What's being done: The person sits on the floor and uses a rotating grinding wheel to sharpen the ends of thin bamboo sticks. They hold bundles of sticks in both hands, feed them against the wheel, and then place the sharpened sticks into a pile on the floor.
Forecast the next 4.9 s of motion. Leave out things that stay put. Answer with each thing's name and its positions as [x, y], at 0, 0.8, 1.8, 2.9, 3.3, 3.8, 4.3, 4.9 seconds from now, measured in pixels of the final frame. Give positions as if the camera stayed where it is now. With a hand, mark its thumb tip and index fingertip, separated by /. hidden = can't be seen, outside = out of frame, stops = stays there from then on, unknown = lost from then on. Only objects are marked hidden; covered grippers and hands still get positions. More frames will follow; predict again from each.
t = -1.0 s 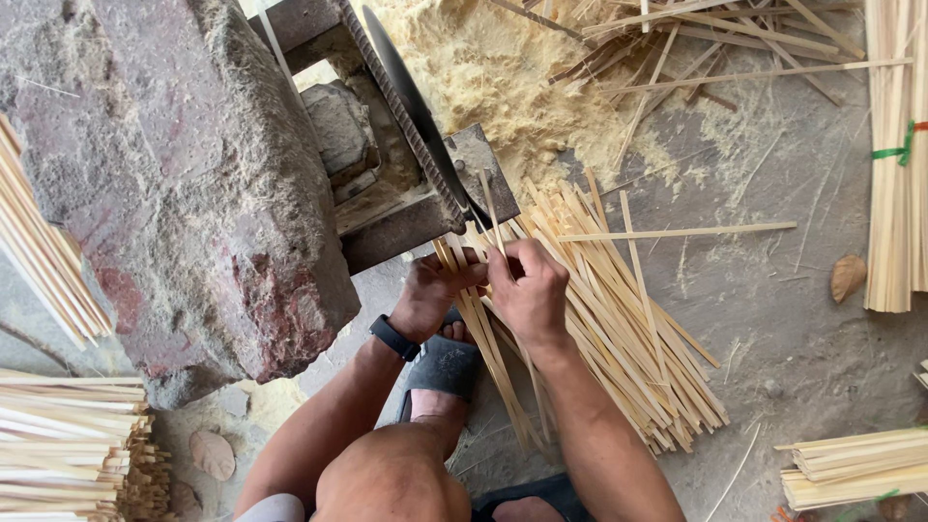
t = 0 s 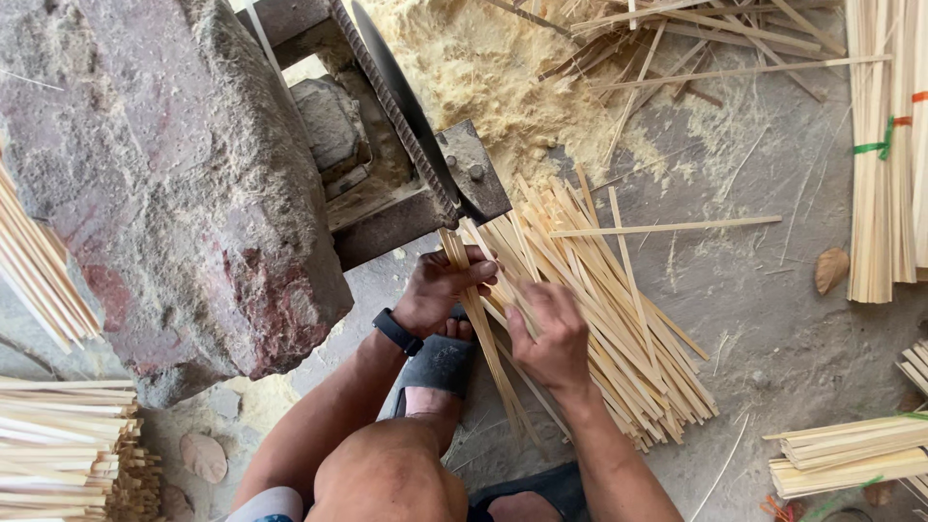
large pile of bamboo sticks: [606, 315] [606, 315] [606, 315] [606, 315] [606, 315] [606, 315] [606, 315] [662, 356]
small bunch of bamboo sticks: [483, 328] [485, 330] [483, 326] [487, 309] hidden hidden hidden hidden
left hand: [494, 261]/[498, 257] [492, 259]/[497, 253] [477, 291]/[486, 263] [475, 266]/[481, 260] [491, 264]/[498, 260] [482, 253]/[492, 250] [703, 308]/[732, 249] [699, 380]/[734, 333]
right hand: [522, 298]/[525, 283] [513, 298]/[510, 289] [498, 250]/[493, 242] [494, 254]/[496, 244] [520, 300]/[525, 279] [501, 269]/[504, 253] [491, 390]/[498, 412] [694, 373]/[643, 351]

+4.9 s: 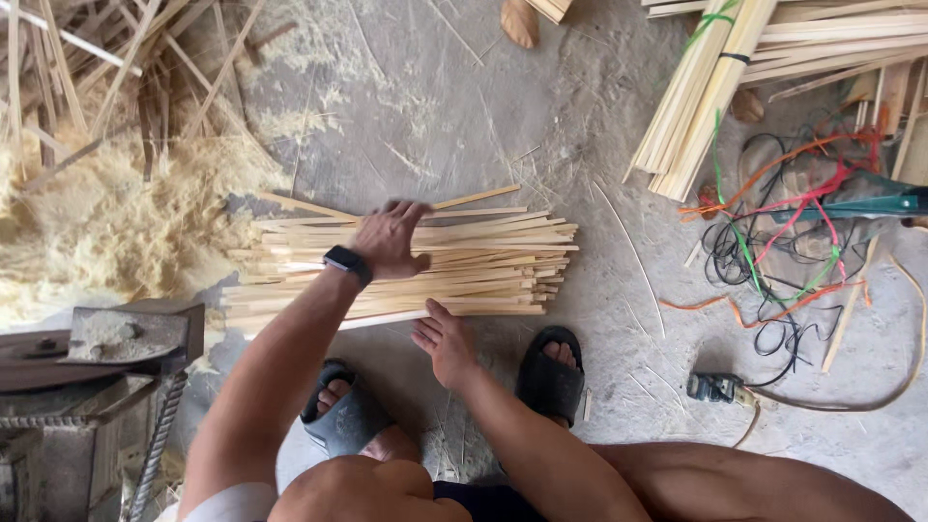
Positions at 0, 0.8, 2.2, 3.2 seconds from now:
large pile of bamboo sticks: [413, 270] [440, 314] [406, 430] [358, 412]
left hand: [446, 259]/[443, 196] [486, 350]/[461, 283] [287, 397]/[315, 366] [303, 369]/[316, 334]
right hand: [419, 269]/[413, 273] [456, 304]/[431, 271] [354, 473]/[361, 401] [355, 398]/[341, 344]

